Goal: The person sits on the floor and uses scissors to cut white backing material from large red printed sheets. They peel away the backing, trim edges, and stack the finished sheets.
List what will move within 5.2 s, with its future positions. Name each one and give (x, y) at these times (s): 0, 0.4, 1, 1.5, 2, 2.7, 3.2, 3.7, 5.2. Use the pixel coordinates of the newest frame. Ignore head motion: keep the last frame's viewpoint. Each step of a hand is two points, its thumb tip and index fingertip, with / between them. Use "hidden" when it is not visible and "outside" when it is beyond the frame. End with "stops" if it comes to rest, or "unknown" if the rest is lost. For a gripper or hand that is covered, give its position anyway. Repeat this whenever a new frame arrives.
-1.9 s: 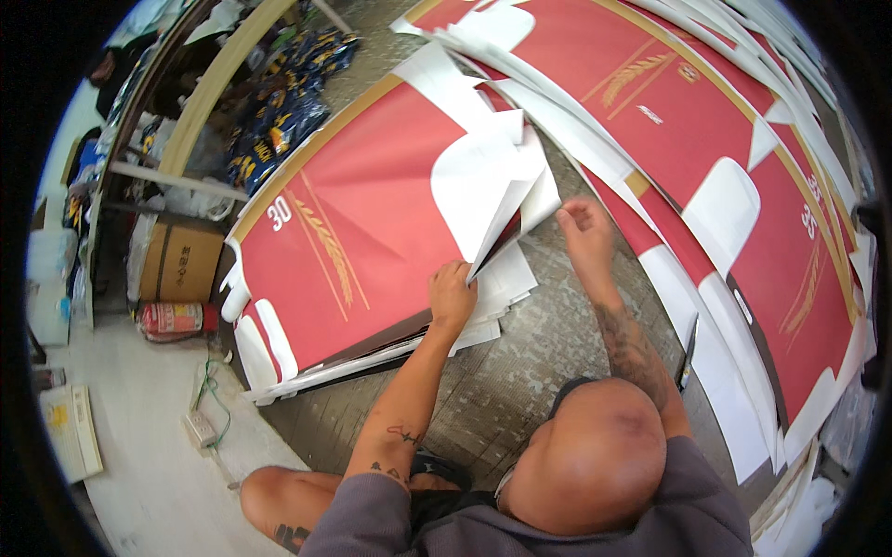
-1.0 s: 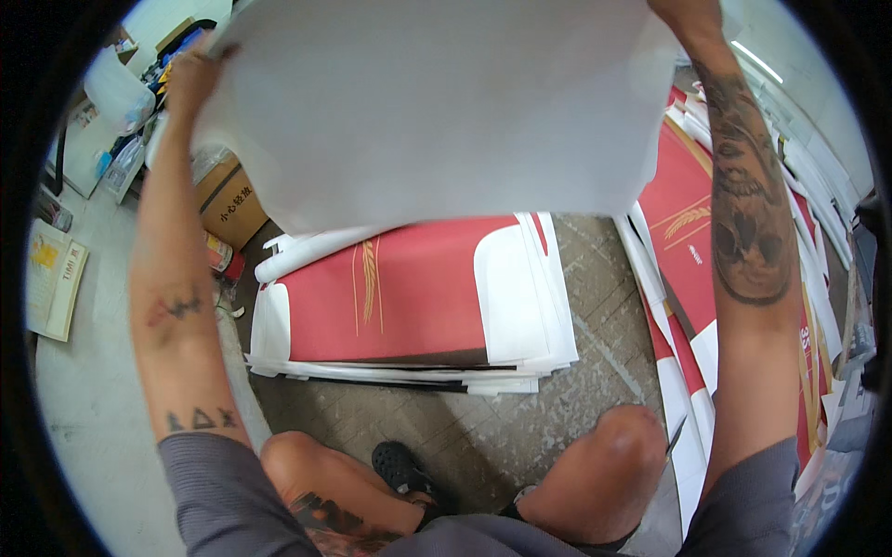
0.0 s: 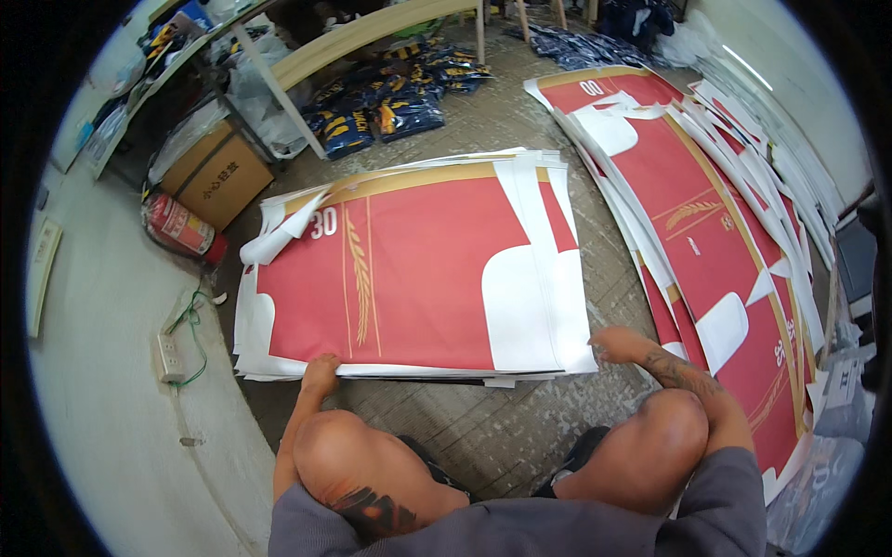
black scissors: (687, 418) (687, 418) (689, 417) (692, 280) (690, 392) (682, 411) (723, 344) (726, 370) (693, 285)
red printed sheets numbered 30: (415, 276) (434, 259) (465, 271) stops
red printed sheet numbered 35: (760, 376) (760, 376) (760, 376) (762, 372) (745, 388) (741, 406) (735, 417) (737, 421) (734, 301)
red printed sheet with crest: (686, 223) (686, 223) (686, 223) (695, 230) (672, 281) (665, 293) (671, 305) (663, 303) (600, 205)
left hand: (331, 376)/(336, 368) (356, 364)/(354, 331) (737, 370)/(737, 381) (723, 377)/(731, 343) (637, 372)/(625, 378) (646, 406)/(639, 411) (641, 432)/(626, 440) (633, 383)/(627, 365) (589, 329)/(564, 321)
right hand: (601, 356)/(592, 345) (630, 456)/(638, 457) (656, 457)/(659, 455) (689, 307)/(694, 301) (641, 455)/(633, 455) (622, 475)/(603, 479) (705, 354)/(691, 349) (690, 392)/(698, 396) (654, 317)/(654, 312)

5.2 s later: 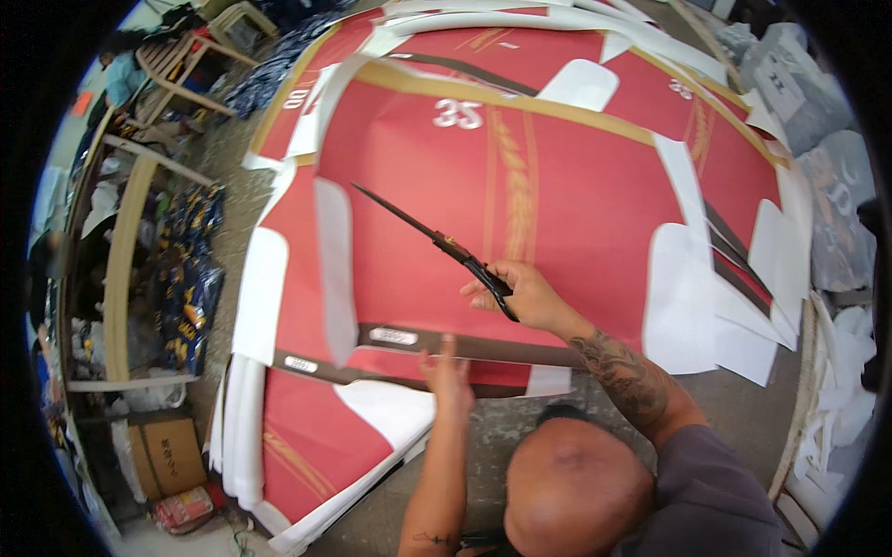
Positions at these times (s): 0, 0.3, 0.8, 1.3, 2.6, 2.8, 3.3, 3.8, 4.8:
black scissors: (453, 251) (601, 199) (624, 140) (630, 98) (630, 310) (624, 346) (664, 348) (586, 354) (586, 216)
red printed sheet numbered 35: (509, 230) (462, 250) (442, 293) (442, 278) (335, 433) stops
red printed sheet with crest: (300, 278) (299, 344) (439, 297) (439, 287) hidden hidden hidden hidden hidden
red printed sheet numbered 35: (704, 146) (704, 146) (704, 146) (704, 146) (713, 371) (692, 334) (678, 219) (668, 201) (692, 283)
red printed sheet with crest: (495, 49) (495, 49) hidden hidden (548, 234) (433, 261) (403, 241) (404, 251) (383, 309)
left hand: (447, 341)/(430, 344) (328, 334)/(327, 340) (317, 385)/(322, 383) (284, 319)/(276, 319) (453, 211)/(411, 203) (326, 272)/(279, 272) (386, 357)/(364, 354) (553, 327)/(557, 315) (534, 394)/(533, 390)
right hand: (473, 297)/(476, 282) (599, 225)/(603, 217) (647, 161)/(649, 155) (642, 131)/(646, 122) (642, 437)/(645, 433) (642, 403)/(644, 397) (662, 379)/(660, 381) (593, 397)/(587, 405) (576, 260)/(586, 256)

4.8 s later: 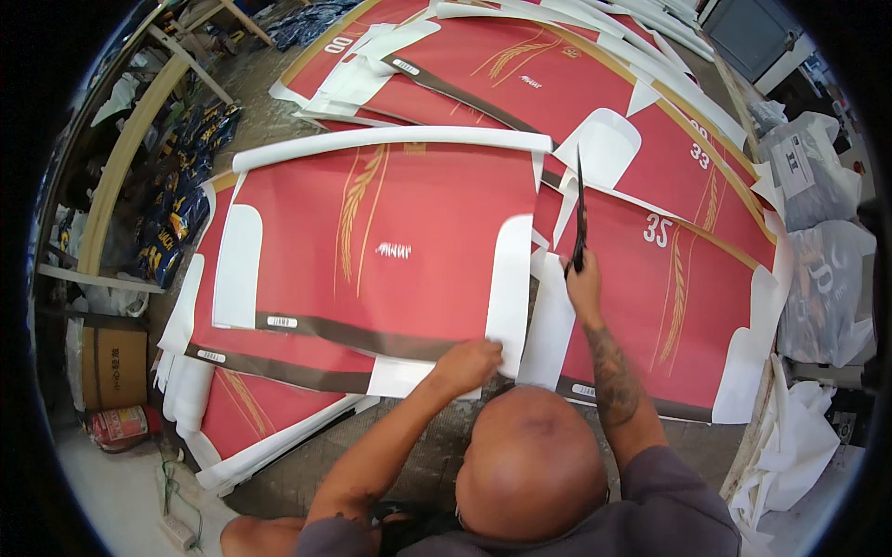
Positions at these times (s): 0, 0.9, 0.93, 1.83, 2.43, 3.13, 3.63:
black scissors: (580, 223) (496, 241) (504, 248) (569, 303) (600, 332) stops
red printed sheet numbered 35: (293, 355) (293, 355) (293, 355) (293, 355) (293, 355) (327, 348) (315, 295)
red printed sheet numbered 35: (662, 306) (454, 242) (446, 241) (370, 238) (331, 239) (313, 223) (313, 281)
red printed sheet with crest: (383, 244) (276, 277) (276, 277) (329, 346) (333, 334) (257, 318) hidden
left hand: (494, 371)/(494, 367) (477, 340)/(437, 333) (466, 330)/(425, 328) (242, 301)/(232, 302) (273, 331)/(277, 333) (287, 291)/(288, 290) (274, 355)/(268, 373)
right hand: (560, 259)/(570, 258) (468, 322)/(477, 305) (474, 322)/(485, 305) (474, 448)/(477, 435) (544, 312)/(558, 293) (439, 307)/(426, 275) (420, 386)/(410, 377)

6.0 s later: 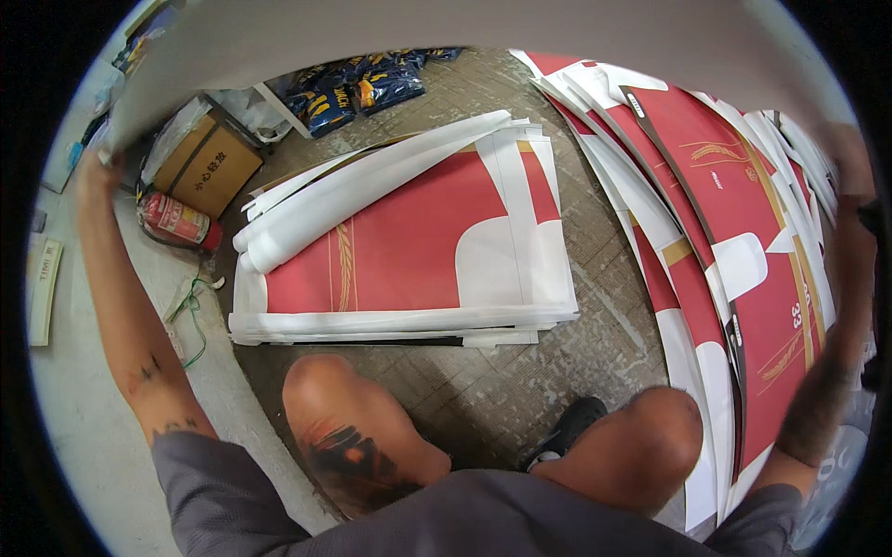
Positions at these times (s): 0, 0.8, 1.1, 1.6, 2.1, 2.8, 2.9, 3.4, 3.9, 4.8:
black scissors: (681, 395) (681, 395) (681, 395) (681, 395) (681, 395) (737, 290) (735, 262) (726, 247) (644, 403) (690, 358)
red printed sheet numbered 35: (460, 28) (403, 254) (396, 259) hidden hidden hidden hidden hidden hidden hidden
red printed sheet numbered 35: (460, 28) (402, 248) stops
red printed sheet numbered 33: (774, 341) (774, 341) (774, 341) (774, 341) (774, 341) (777, 337) (775, 341) (774, 351) (731, 392) (736, 401)
red printed sheet with crest: (711, 167) (711, 167) (711, 167) (711, 167) (713, 171) (717, 175) (719, 185) (729, 199) (648, 238) (655, 244)
left hand: (146, 147)/(146, 146) (304, 315)/(290, 294) (355, 331)/(351, 315) (370, 359)/(365, 338) (433, 238)/(431, 224) (594, 338)/(605, 284) (588, 339)/(604, 285) (595, 336)/(607, 284) (622, 367)/(612, 355) (631, 387)/(625, 383)
right hand: (811, 131)/(815, 127) (540, 337)/(515, 325) (562, 319)/(563, 296) (562, 322)/(580, 303) (567, 466)/(580, 461) (727, 330)/(726, 334) (724, 290)/(727, 296) (726, 281)/(730, 281) (609, 450)/(609, 448) (668, 376)/(647, 368)

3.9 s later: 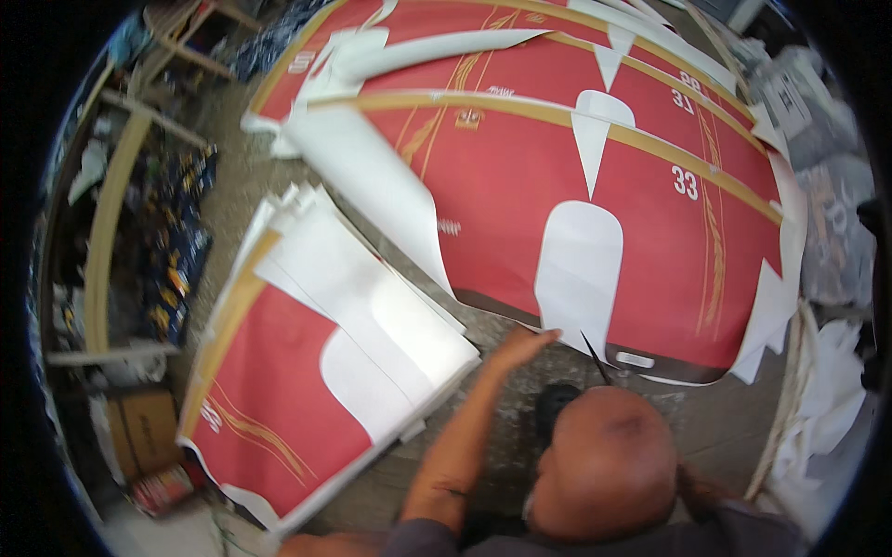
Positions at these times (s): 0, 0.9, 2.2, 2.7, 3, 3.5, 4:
black scissors: (598, 363) (613, 283) (605, 314) (479, 193) (452, 242) (609, 276) (595, 215)
red printed sheet numbered 33: (690, 258) (704, 259) (687, 266) (592, 215) (468, 188) (386, 243) (362, 275)
red printed sheet with crest: (474, 195) (478, 205) (411, 211) (354, 249) (354, 249) (241, 326) (183, 326)
left hand: (555, 333)/(541, 321) (577, 347)/(570, 346) (327, 259)/(296, 271) (507, 340)/(469, 314) (449, 281)/(421, 296) (290, 335)/(283, 348) (226, 327)/(210, 326)
right hand: (605, 414)/(605, 407) (609, 302)/(584, 305) (626, 337)/(631, 327) (483, 232)/(476, 227) (475, 294)/(474, 280) (611, 312)/(614, 304) (611, 249)/(615, 236)

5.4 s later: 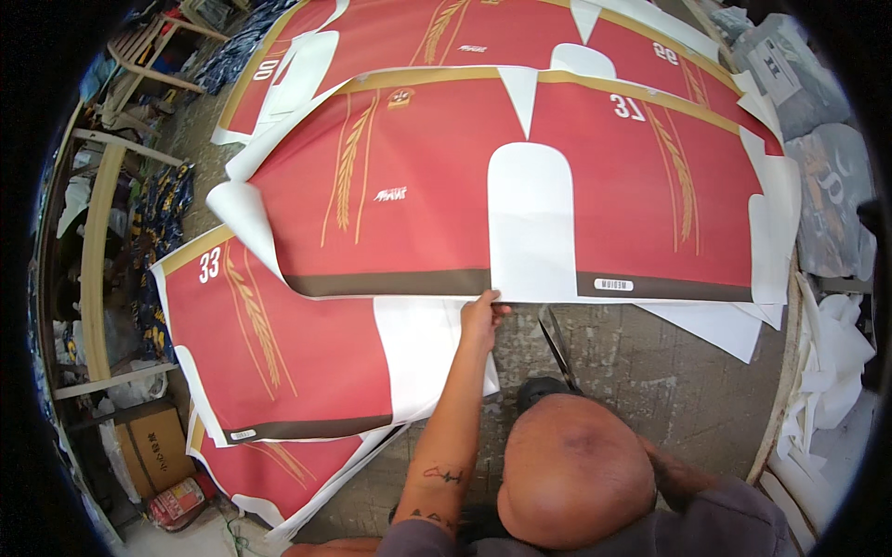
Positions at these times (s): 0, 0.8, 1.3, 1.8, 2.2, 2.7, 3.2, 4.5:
black scissors: (559, 355) (540, 159) (589, 251) (556, 281) (579, 264) (351, 289) (586, 220) (554, 122)
red printed sheet numbered 37: (655, 188) (660, 236) (663, 243) (663, 243) (663, 243) (419, 273) (348, 267) (312, 309)
red printed sheet with crest: (390, 181) (392, 236) (414, 253) (354, 275) (317, 290) (236, 370) (275, 411) hidden
red printed sheet numbered 99: (583, 49) (583, 49) (583, 49) (583, 49) (583, 49) (583, 49) (583, 49) (563, 101)
left hand: (495, 290)/(496, 295) (525, 358)/(518, 355) (393, 236)/(359, 225) (252, 364)/(239, 364) (263, 389)/(264, 402) (392, 401)/(399, 386) (330, 373)/(328, 375) (402, 356)/(397, 339)
right hand: (586, 416)/(581, 419) (541, 164)/(513, 176) (569, 284)/(589, 263) (567, 317)/(583, 303) (604, 301)/(603, 284) (394, 334)/(385, 317) (597, 258)/(606, 245) (565, 155)/(569, 146)

